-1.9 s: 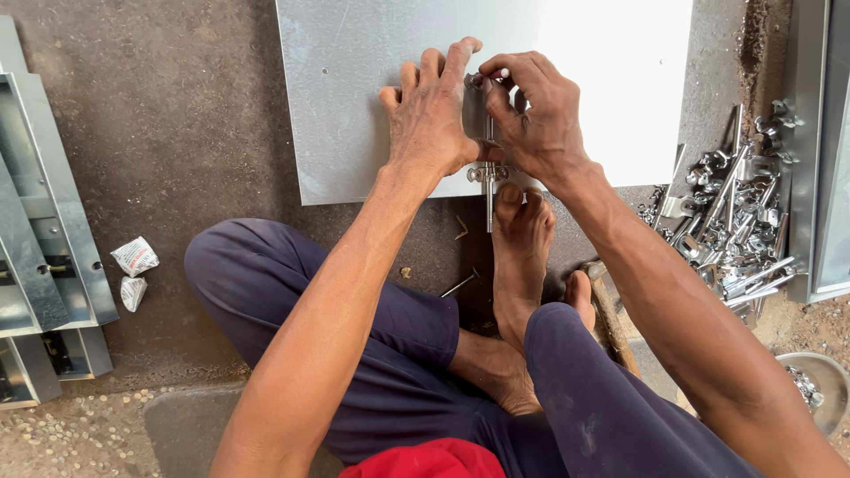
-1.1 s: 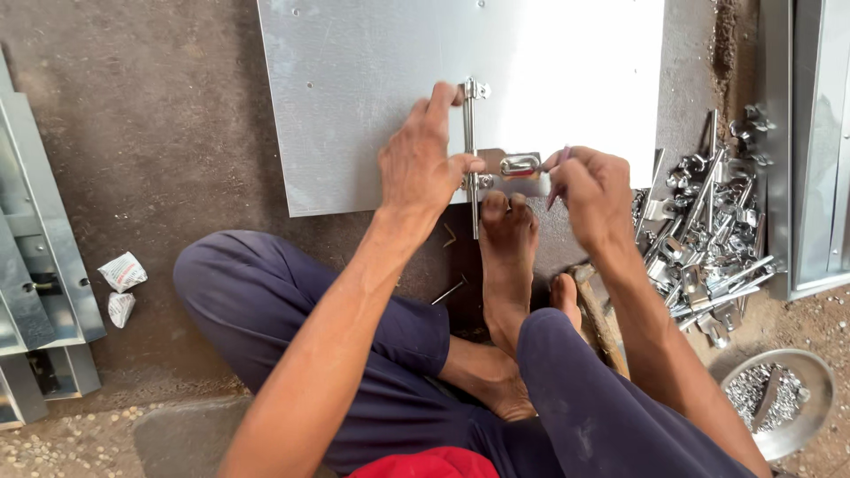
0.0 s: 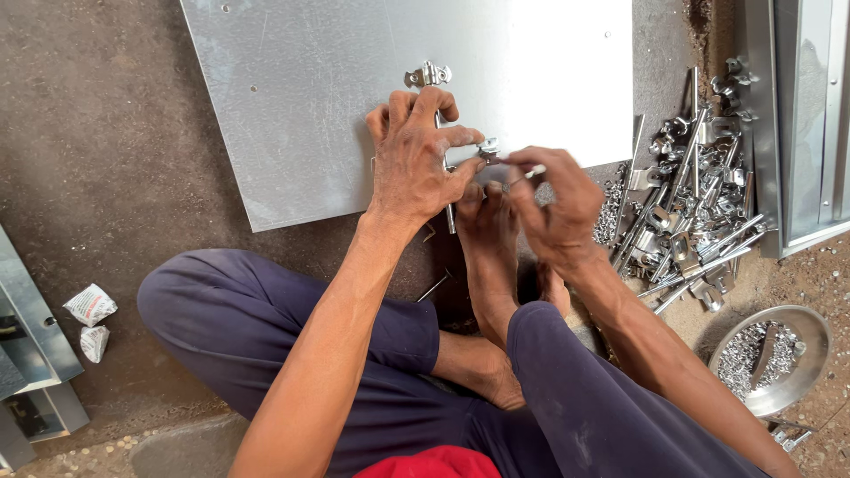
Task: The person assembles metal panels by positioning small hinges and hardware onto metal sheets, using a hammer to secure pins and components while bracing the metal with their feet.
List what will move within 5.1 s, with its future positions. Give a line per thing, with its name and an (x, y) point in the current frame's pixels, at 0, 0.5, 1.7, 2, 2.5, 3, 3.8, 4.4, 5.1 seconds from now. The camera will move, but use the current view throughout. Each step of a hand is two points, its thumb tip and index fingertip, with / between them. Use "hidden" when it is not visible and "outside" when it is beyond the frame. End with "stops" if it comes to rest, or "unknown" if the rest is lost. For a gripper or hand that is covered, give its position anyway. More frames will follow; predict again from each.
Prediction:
galvanized sheet metal panel: (418, 73) (418, 73) (432, 70) (442, 80) (440, 92) stops
sliding latch bolt with handle: (445, 162) (444, 164) (384, 298) stops
small shiny latch keeper: (489, 147) (488, 151) (556, 176) stops
maroon marker pen: (529, 173) (549, 161) (539, 183) stops
wooden-handled hammer: (592, 320) (592, 320) (592, 320) (592, 320) (592, 320) (611, 306) (642, 302) (759, 286) (646, 241)
round-headed steel punch: (433, 287) (433, 287) (433, 287) (433, 287) (437, 237) (443, 172) (465, 164) (503, 160) (541, 121)
left hand: (485, 168)/(481, 142) (483, 173)/(478, 136) (304, 159)/(329, 176) (354, 184)/(378, 189) (415, 264)/(399, 249) (449, 176)/(449, 158) (464, 165)/(466, 145) (503, 159)/(499, 145) (537, 126)/(538, 115)
right hand: (512, 165)/(512, 154) (534, 173)/(535, 153) (644, 125)/(634, 137) (618, 139)/(618, 154) (604, 216)/(603, 224) (626, 355)/(626, 339) (623, 326)/(609, 291) (675, 336)/(663, 314) (641, 312)/(632, 310)

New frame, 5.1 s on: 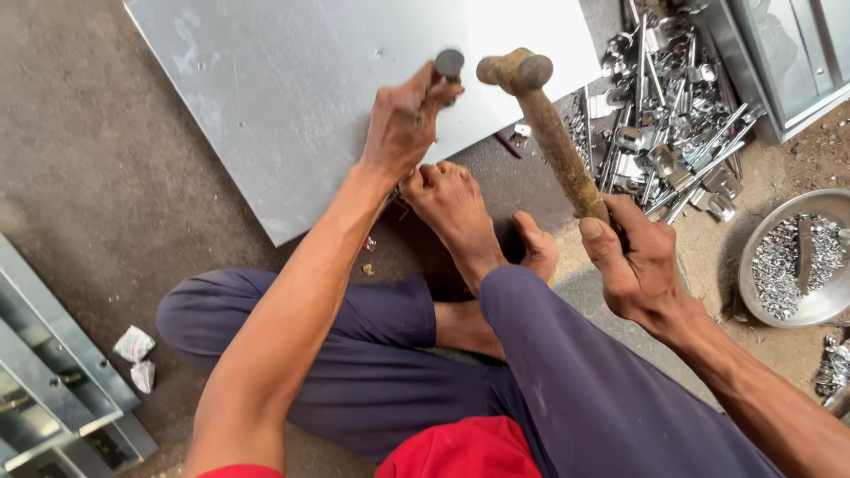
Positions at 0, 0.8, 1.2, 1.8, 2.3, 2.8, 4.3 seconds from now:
wooden-handled hammer: (560, 153) (557, 126) (648, 117) (577, 98) (585, 31) (441, 139) (470, 88)
round-headed steel punch: (445, 74) (438, 59) (463, 86) (411, 84) (178, 182) (299, 66) (365, 49)
left hand: (453, 82)/(454, 71) (459, 87)/(461, 73) (463, 102)/(468, 84) (386, 113)/(401, 83) (205, 183)/(207, 165) (333, 69)/(335, 58) (382, 62)/(385, 57)
right hand: (592, 225)/(593, 228) (586, 202)/(583, 207) (640, 217)/(626, 212) (598, 161)/(596, 182) (576, 103)/(590, 105) (480, 182)/(483, 169) (521, 156)/(523, 146)

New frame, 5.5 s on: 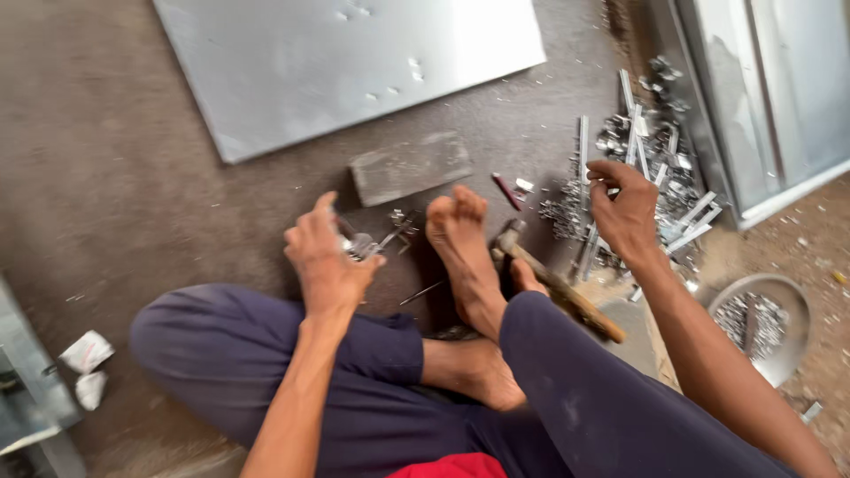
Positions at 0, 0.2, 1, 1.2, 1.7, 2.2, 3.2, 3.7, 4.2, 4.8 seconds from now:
galvanized sheet metal panel: (352, 40) (352, 40) (352, 40) (352, 40) (352, 40) (352, 40) (352, 40) (402, 43) (398, 54) (378, 89)
sliding latch bolt with handle: (376, 246) (400, 256) (387, 256) (388, 254) (335, 264) (306, 275) (333, 261) stops
shiny bolt guide bracket: hidden hidden hidden hidden (320, 271) (293, 282) (209, 233) (269, 164) (268, 212) (430, 188)
left hand: (382, 256)/(335, 196) (400, 302)/(383, 252) (390, 273)/(376, 252) (385, 273)/(375, 250) (330, 281)/(314, 244) (291, 278)/(289, 258) (204, 233)/(199, 221) (245, 155)/(242, 152) (247, 203)/(242, 193) (426, 208)/(427, 186)
right hand: (589, 183)/(583, 163) (580, 191)/(581, 178) (578, 171)/(584, 173) (540, 161)/(542, 160) (432, 220)/(425, 202) (390, 267)/(373, 259) (411, 226)/(407, 217) (538, 41)/(539, 38) (618, 41)/(609, 44) (452, 178)/(447, 173)

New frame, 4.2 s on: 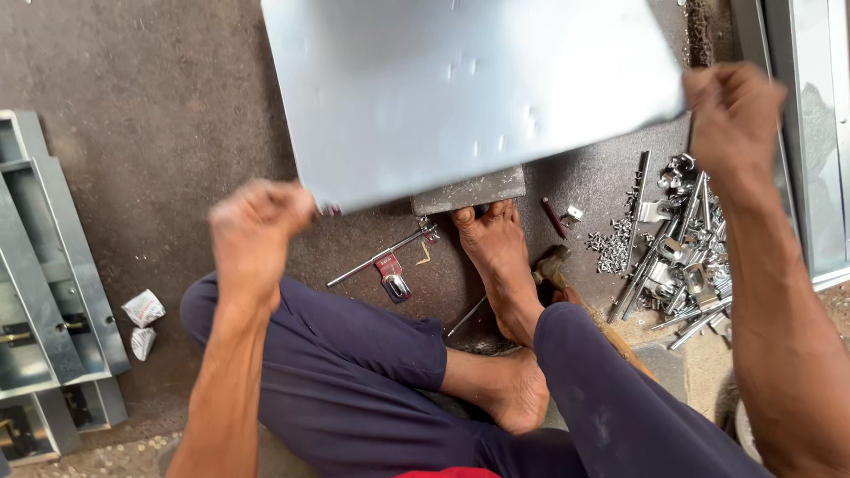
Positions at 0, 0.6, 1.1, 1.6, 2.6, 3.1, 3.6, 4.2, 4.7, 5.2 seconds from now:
galvanized sheet metal panel: (471, 73) (459, 108) (459, 108) (459, 108) (464, 111) (465, 39) (474, 79) (398, 25) (399, 95) (367, 102)
shiny bolt guide bracket: (325, 208) (490, 211) (490, 206) (502, 222) (491, 183) hidden hidden hidden hidden hidden
left hand: (308, 197)/(305, 186) (484, 230)/(487, 208) (495, 238)/(489, 212) (491, 246)/(492, 226) (486, 177)/(482, 182) (427, 230)/(429, 221) (505, 169)/(516, 185) (403, 80)/(425, 88) (420, 200)/(417, 205) (420, 205)/(420, 198)
right hand: (697, 90)/(687, 92) (515, 204)/(509, 198) (504, 228)/(503, 216) (518, 226)/(512, 211) (512, 179)/(508, 153) (530, 140)/(572, 122) (517, 148)/(506, 164) (449, 214)/(494, 140) (550, 165)/(553, 154) (560, 236)/(565, 226)

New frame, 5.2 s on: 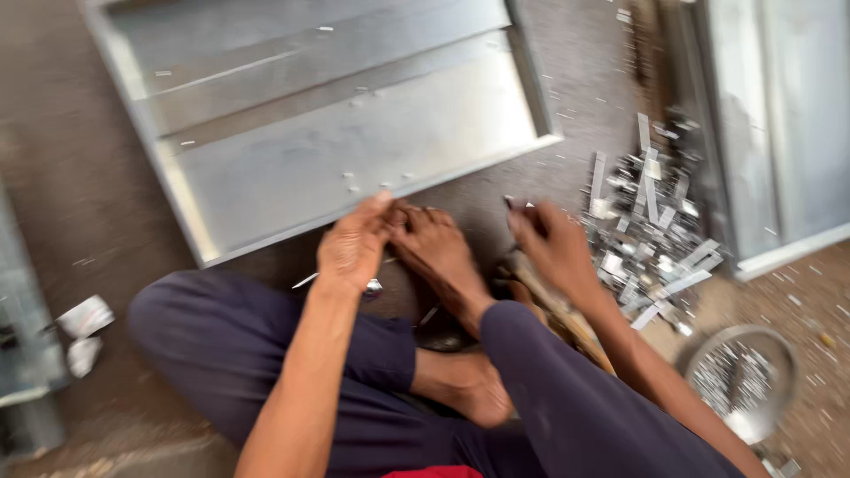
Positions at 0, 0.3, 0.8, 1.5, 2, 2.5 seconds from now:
galvanized sheet metal panel: (325, 100) (316, 90) (334, 108) (337, 107) (369, 72) (403, 78)
wooden-handled hammer: (564, 319) (562, 302) (444, 219) (475, 128) (501, 51) (490, 165)
left hand: (382, 200)/(383, 194) (381, 189)/(370, 181) (387, 195)/(356, 170) (388, 195)/(360, 172) (404, 164)/(403, 166) (403, 176)/(374, 148)
right hand: (519, 228)/(524, 219) (574, 336)/(590, 317) (502, 262)/(498, 266) (521, 240)/(525, 258) (493, 134)/(517, 124) (515, 231)/(518, 246)

